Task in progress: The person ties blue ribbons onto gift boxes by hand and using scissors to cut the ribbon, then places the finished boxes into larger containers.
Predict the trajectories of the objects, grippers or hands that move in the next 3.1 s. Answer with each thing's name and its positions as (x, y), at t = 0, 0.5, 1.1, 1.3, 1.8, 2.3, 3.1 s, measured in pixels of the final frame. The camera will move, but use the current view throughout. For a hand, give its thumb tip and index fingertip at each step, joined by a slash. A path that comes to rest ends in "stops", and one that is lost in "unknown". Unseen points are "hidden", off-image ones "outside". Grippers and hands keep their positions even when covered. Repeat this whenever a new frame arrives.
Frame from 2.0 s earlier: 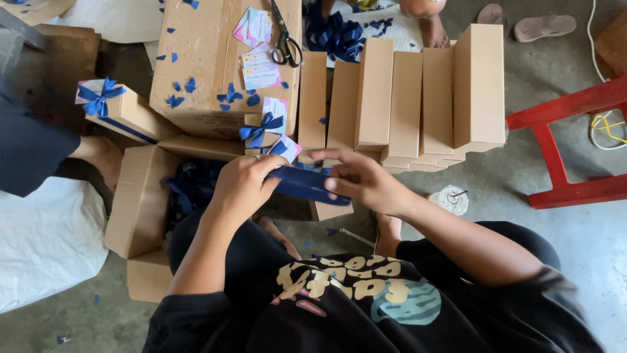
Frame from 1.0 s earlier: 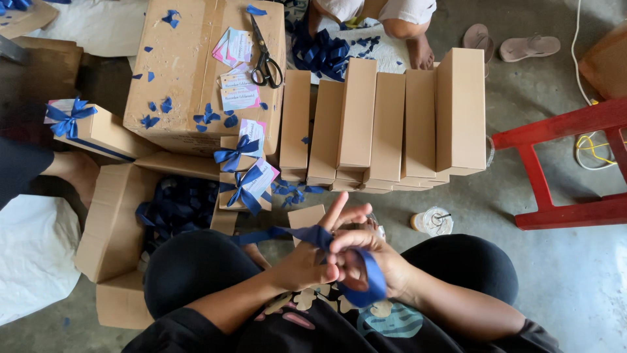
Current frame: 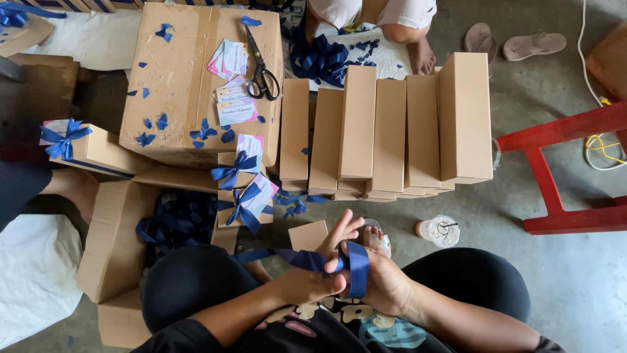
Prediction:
long blue satin ribbon: (345, 263) (344, 260) (337, 221) (339, 213) (394, 172) (374, 205) (345, 256)
left hand: (340, 281)/(348, 212) (327, 256)/(352, 220) (292, 198)/(319, 191) (289, 198)/(314, 193) (218, 164)/(235, 154) (341, 252)/(352, 244) (339, 279)/(333, 204)
right hand: (346, 245)/(334, 255) (340, 253)/(328, 254) (366, 227)/(365, 228) (385, 214)/(385, 214) (582, 161)/(558, 143) (466, 156)/(445, 153) (349, 230)/(343, 229)

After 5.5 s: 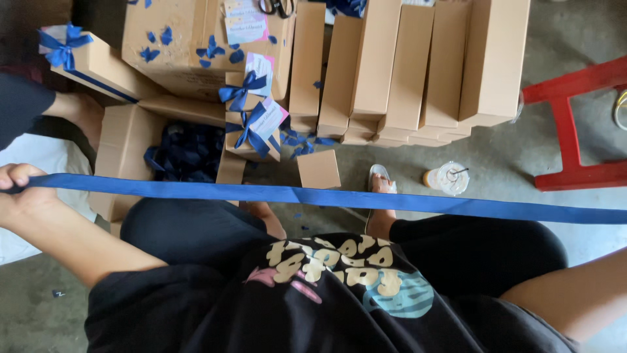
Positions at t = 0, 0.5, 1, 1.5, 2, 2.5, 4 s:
long blue satin ribbon: (328, 198) (376, 191) (377, 176) (378, 161) (364, 168) (321, 107) (286, 122)
tall brown cardboard gift box: (318, 170) (318, 170) (334, 169) (351, 157) (355, 146) (343, 145) (337, 139)
left hand: outside (229, 133)/(228, 118) (331, 195)/(315, 156) (341, 178)/(341, 141) (338, 131)/(341, 116) (306, 114)/(319, 111) (280, 121)/(293, 115)

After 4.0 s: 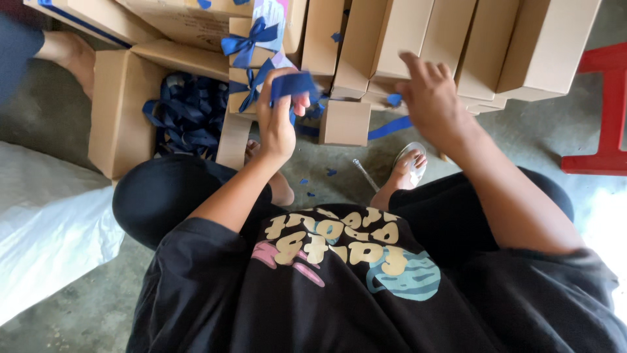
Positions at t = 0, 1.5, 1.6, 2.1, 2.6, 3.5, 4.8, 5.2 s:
long blue satin ribbon: (294, 86) (368, 100) (370, 93) (359, 119) (378, 98) (380, 73) (337, 105) (313, 114)
tall brown cardboard gift box: (345, 123) (345, 123) (345, 123) (354, 131) (359, 115) (382, 100) hidden hidden
left hand: (287, 87)/(303, 80) (375, 104)/(400, 52) (381, 107)/(407, 59) (343, 150)/(351, 78) (345, 136)/(360, 66) (384, 101)/(370, 71) (382, 119)/(354, 79) (368, 108)/(359, 91)
right hand: (405, 87)/(403, 56) (379, 95)/(372, 64) (368, 93)/(363, 85) (386, 102)/(374, 105) (431, 73)/(417, 83) (394, 34)/(392, 40) (355, 97)/(351, 96) (329, 110)/(329, 106)

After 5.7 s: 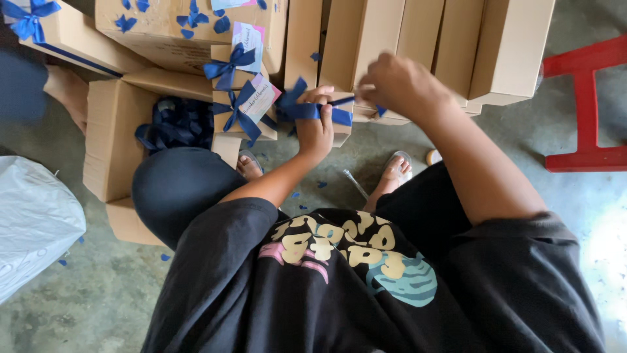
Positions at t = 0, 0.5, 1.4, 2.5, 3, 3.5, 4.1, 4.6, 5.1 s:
long blue satin ribbon: (318, 111) (328, 110) (331, 127) (327, 120) (317, 120) (326, 126) (326, 126) (340, 115) (360, 146)
left hand: (329, 104)/(334, 104) (348, 104)/(338, 106) (343, 111)/(336, 120) (326, 108)/(319, 81) (333, 118)/(320, 131) (347, 140)/(335, 122) (346, 124)/(337, 119) stops
right hand: (361, 93)/(368, 93) (373, 124)/(376, 129) (346, 116)/(354, 123) (355, 100)/(355, 110) (344, 129)/(336, 114) (351, 122)/(342, 117) (346, 119)/(337, 111) (359, 126)/(365, 97) (338, 126)/(342, 128)

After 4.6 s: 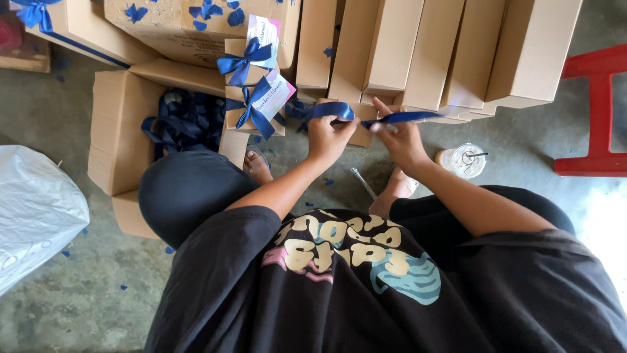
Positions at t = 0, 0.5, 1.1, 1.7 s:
long blue satin ribbon: (353, 116) (373, 148) (375, 123) (343, 104)
right hand: (372, 127)/(379, 97) (353, 128)/(357, 130) (365, 115)/(368, 107) (360, 113)/(358, 113)

